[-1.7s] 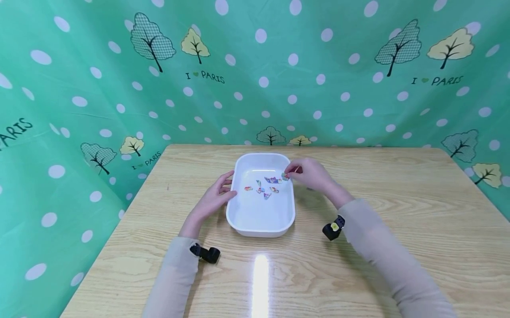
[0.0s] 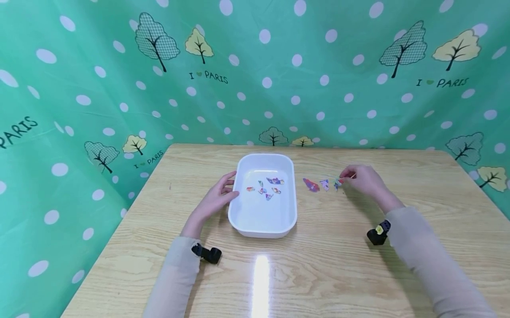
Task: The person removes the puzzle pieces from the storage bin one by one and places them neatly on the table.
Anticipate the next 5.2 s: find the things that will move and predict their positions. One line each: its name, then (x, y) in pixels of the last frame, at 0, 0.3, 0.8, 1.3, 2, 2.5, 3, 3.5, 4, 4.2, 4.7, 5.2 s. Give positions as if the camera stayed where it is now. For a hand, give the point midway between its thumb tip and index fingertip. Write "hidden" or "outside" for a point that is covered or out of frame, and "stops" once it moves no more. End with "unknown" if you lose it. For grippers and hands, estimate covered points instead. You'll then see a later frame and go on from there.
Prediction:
right hand: (341, 179) (344, 182) (345, 183) (345, 181) (323, 174) (300, 175) (282, 180) (268, 189) (264, 198) (265, 199) stops

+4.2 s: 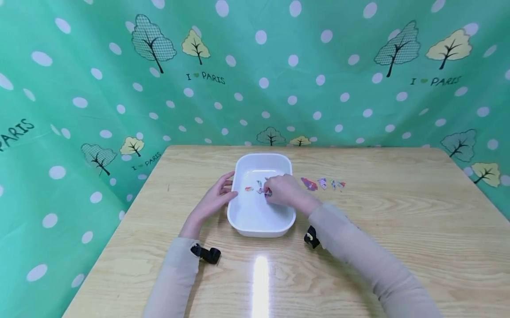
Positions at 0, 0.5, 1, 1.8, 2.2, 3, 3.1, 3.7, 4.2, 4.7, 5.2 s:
small lavender puzzle piece: (268, 195) (269, 195) (269, 197) (270, 187) (284, 175) (323, 168) (328, 170) (347, 178) (350, 184) stops
right hand: (263, 199) (264, 202) (266, 201) (268, 190) (281, 178) (322, 170) (327, 171) (346, 177) (350, 181) (352, 181) (339, 170)

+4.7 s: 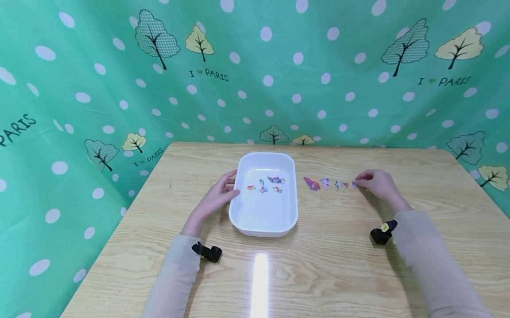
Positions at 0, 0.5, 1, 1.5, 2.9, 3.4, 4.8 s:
right hand: (355, 182) (343, 171) (314, 162) (290, 163) (272, 181) (276, 185) (274, 186)

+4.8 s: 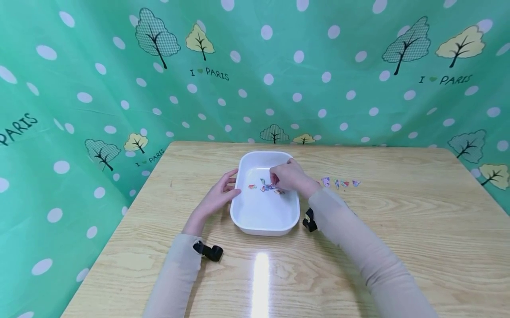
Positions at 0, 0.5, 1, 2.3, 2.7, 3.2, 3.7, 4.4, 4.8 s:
large dark purple puzzle piece: (273, 186) (270, 180) (283, 166) (317, 188) (318, 195) stops
right hand: (274, 185) (271, 178) (283, 166) (317, 185) (318, 192) (318, 192) (312, 186) (295, 175) (283, 174)

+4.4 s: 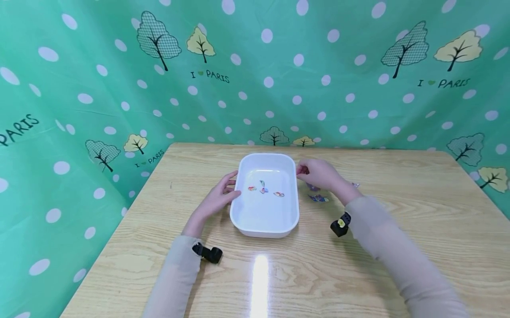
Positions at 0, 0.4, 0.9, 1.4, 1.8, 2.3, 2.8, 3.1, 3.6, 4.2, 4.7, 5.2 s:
small orange and pink puzzle piece: (279, 194) (279, 194) (279, 194) (278, 194) (278, 194) (276, 193) (276, 186) (278, 182) (289, 178) (311, 180) (323, 185) (332, 194)
right hand: (294, 177) (282, 175) (273, 189) (277, 195) (277, 196) (275, 195) (272, 189) (275, 185) (286, 179) (310, 179) (325, 186) (332, 193)

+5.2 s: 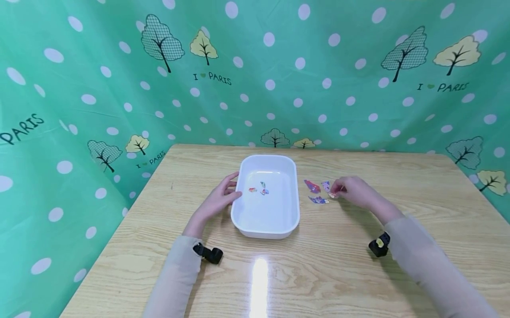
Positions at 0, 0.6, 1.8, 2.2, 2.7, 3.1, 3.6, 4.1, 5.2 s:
small purple and pink puzzle piece: (265, 192) (265, 192) (265, 192) (265, 192) (265, 192) (265, 194) (266, 195) (267, 194) (278, 184)
right hand: (333, 195) (335, 199) (287, 179) (270, 185) (262, 194) (263, 197) (264, 196) (265, 195) (275, 184)

